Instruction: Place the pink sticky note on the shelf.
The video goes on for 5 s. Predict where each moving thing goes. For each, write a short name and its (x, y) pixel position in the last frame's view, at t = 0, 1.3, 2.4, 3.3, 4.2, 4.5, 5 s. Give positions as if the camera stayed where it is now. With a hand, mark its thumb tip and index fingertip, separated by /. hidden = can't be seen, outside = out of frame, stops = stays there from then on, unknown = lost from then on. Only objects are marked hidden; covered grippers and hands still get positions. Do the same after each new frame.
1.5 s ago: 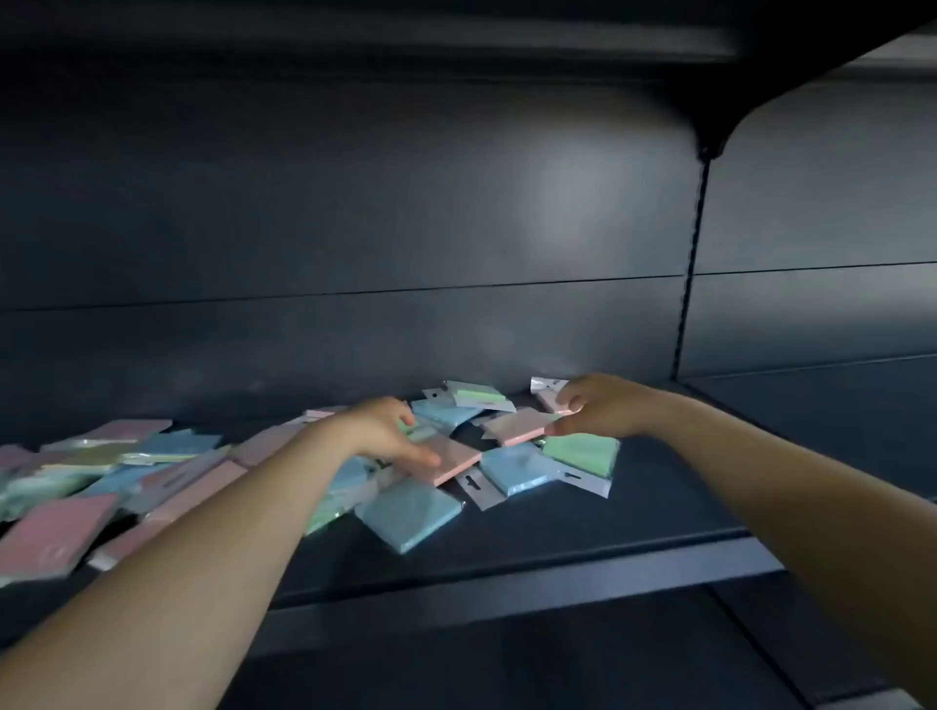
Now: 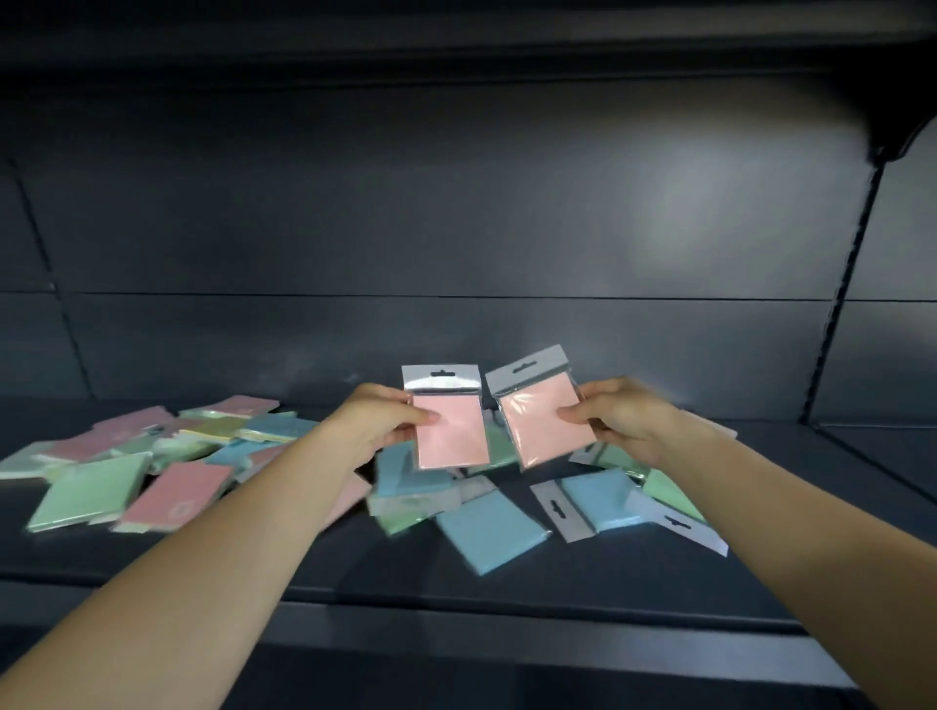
pink sticky note pack: (448, 427) outside outside outside hidden hidden hidden
pink sticky note pack: (543, 417) outside outside outside outside outside hidden
left hand: (439, 425)/(431, 404) outside outside outside outside outside outside
right hand: (557, 418)/(559, 407) outside outside outside outside outside outside

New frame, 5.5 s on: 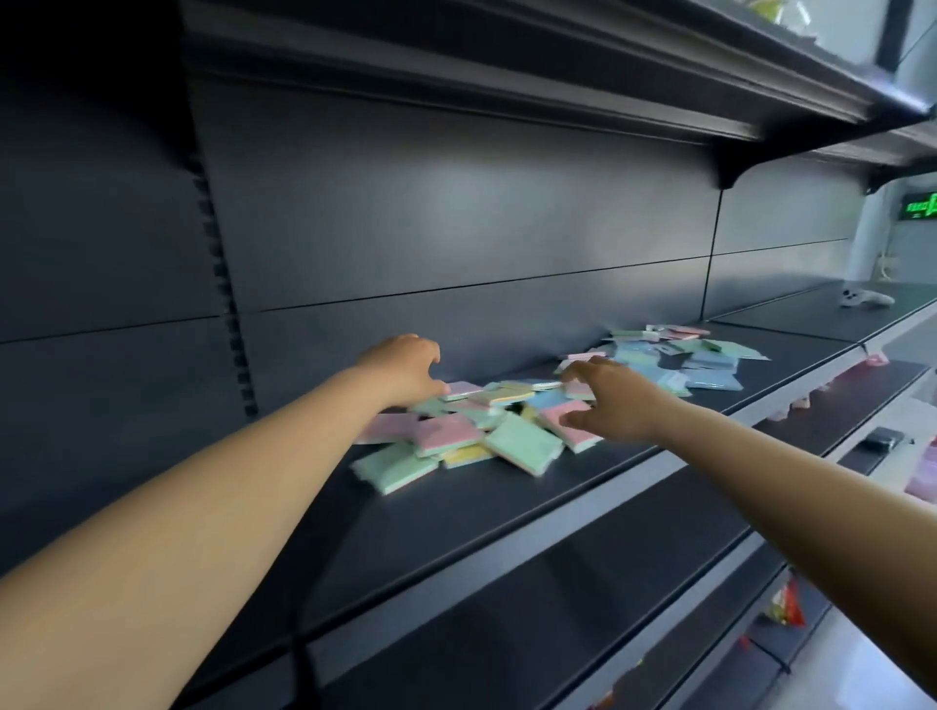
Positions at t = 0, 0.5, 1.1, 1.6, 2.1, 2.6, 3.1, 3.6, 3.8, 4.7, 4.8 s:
pink sticky note pack: hidden (675, 337) (675, 337) (675, 337) (672, 337) (679, 323) (673, 317) (510, 420) (347, 495) hidden hidden
pink sticky note pack: hidden (692, 328) (692, 328) (681, 331) (690, 332) (696, 319) (687, 310) (574, 390) (433, 450) hidden hidden
left hand: (450, 383)/(437, 356) (653, 349)/(625, 338) (679, 316)/(660, 310) (677, 330)/(665, 324) (677, 339)/(654, 340) (677, 328)/(671, 321) (665, 324)/(667, 311) (514, 430)/(481, 409) (345, 511)/(312, 481) unknown
right hand: (557, 415)/(560, 375) (738, 373)/(717, 346) (738, 329)/(729, 318) (691, 330)/(679, 322) (696, 336)/(695, 331) (699, 323)/(698, 317) (684, 311)/(692, 307) (571, 390)/(579, 383) (433, 447)/(447, 434) outside unknown

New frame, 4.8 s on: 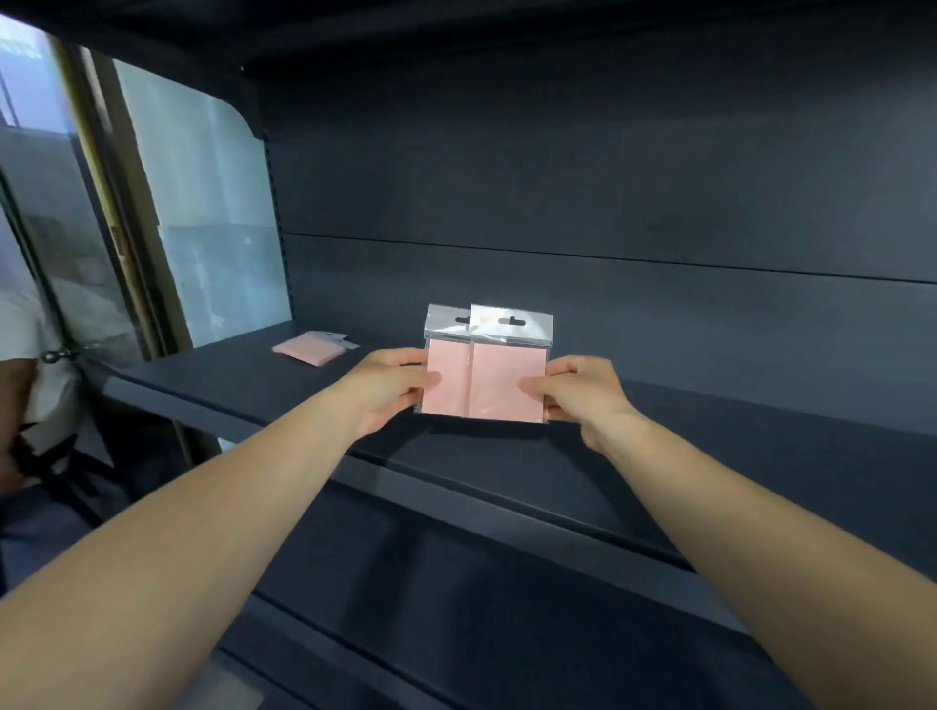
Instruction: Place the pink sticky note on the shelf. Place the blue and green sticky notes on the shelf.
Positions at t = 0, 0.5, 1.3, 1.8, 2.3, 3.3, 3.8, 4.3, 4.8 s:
pink sticky note pack: (447, 376) (289, 349) (270, 355) stops
pink sticky note pack: (508, 379) (333, 352) (306, 353) stops
left hand: (438, 380)/(443, 358) (281, 352)/(288, 339) (288, 336)/(297, 327) (439, 344)/(452, 328) outside unknown
right hand: (521, 384)/(534, 379) (340, 355)/(352, 352) (340, 356)/(355, 353) (507, 400)/(539, 365) outside unknown

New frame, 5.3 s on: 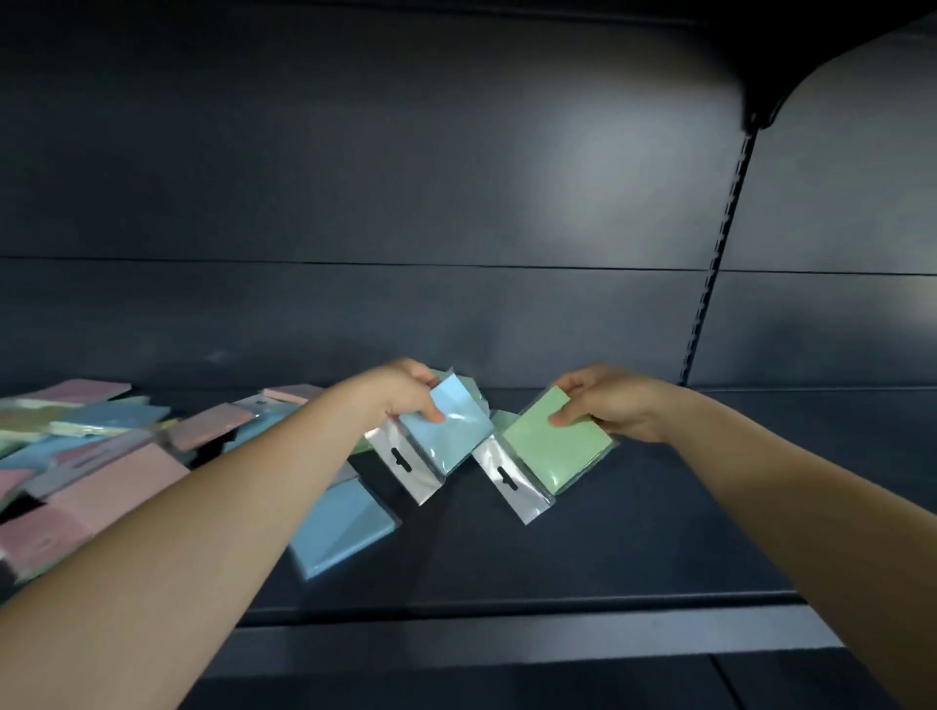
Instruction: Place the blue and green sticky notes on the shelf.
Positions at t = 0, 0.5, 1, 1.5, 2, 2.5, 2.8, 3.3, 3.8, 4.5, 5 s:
blue sticky note pack: (447, 423) (210, 400) outside outside outside outside outside outside outside outside hidden
green sticky note pack: (555, 439) (369, 420) outside outside outside outside outside outside outside stops
left hand: (445, 420)/(449, 397) (215, 405)/(209, 381) outside outside outside outside outside outside outside outside outside
right hand: (550, 425)/(542, 409) (394, 422)/(385, 408) outside outside outside outside outside outside outside outside outside

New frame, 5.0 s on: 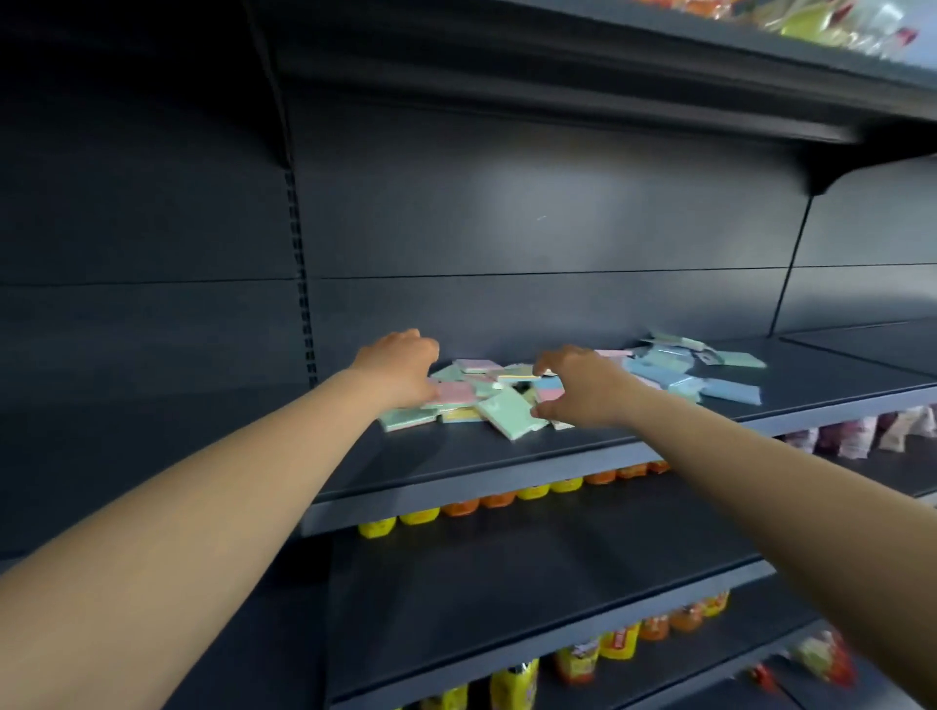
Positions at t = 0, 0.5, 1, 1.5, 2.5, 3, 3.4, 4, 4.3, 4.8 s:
green sticky note pack: (676, 341) (676, 341) (676, 341) (676, 341) (687, 348) (650, 331) (529, 367) (119, 416) outside outside
green sticky note pack: (738, 359) (738, 359) (738, 359) (738, 359) (763, 347) (733, 330) (621, 367) (252, 391) (34, 394) outside
left hand: (439, 383)/(428, 363) (614, 351)/(602, 336) (694, 335)/(681, 325) (695, 327)/(677, 328) (681, 349)/(677, 342) (645, 344)/(641, 336) (526, 389)/(516, 378) (117, 433)/(110, 421) outside outside
right hand: (529, 405)/(529, 365) (689, 378)/(685, 349) (762, 354)/(753, 336) (746, 357)/(731, 343) (759, 345)/(754, 343) (724, 338)/(724, 333) (614, 373)/(601, 368) (270, 384)/(269, 379) (84, 392)/(86, 382) outside

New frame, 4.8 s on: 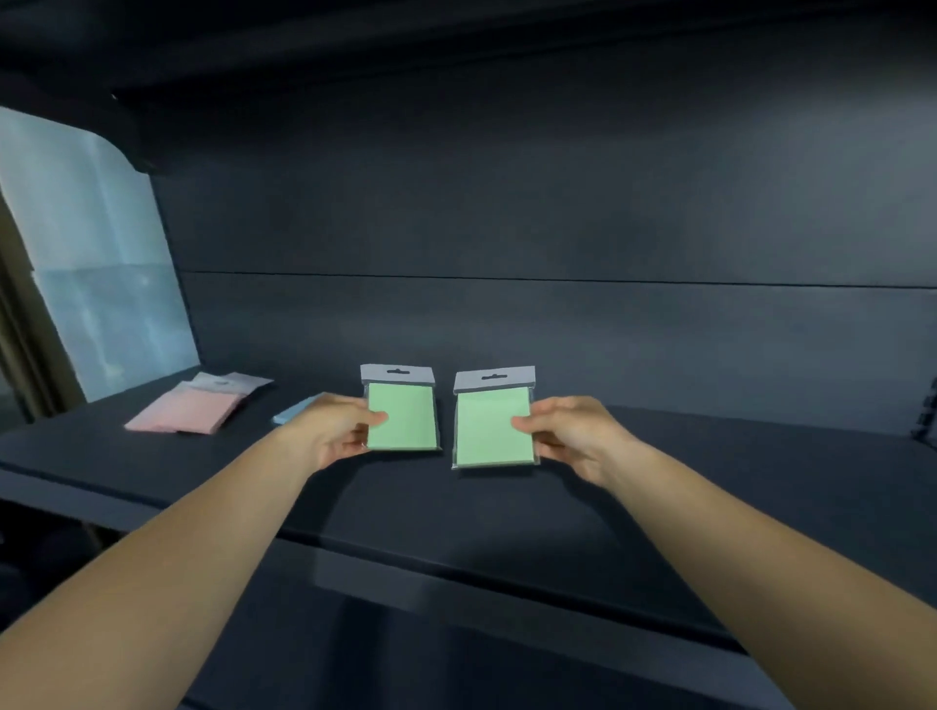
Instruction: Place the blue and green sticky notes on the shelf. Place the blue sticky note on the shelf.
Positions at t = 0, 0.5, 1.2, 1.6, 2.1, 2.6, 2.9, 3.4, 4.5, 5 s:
green sticky note pack: (401, 414) (348, 421) (345, 433) hidden hidden hidden hidden hidden hidden hidden
green sticky note pack: (493, 425) (406, 442) (393, 433) stops
left hand: (386, 424)/(386, 409) (350, 428)/(334, 428) (394, 398)/(399, 377) (617, 427)/(605, 396) outside outside outside outside outside outside
right hand: (511, 425)/(517, 415) (410, 440)/(426, 437) (476, 450)/(507, 422) (794, 513)/(807, 440) outside unknown

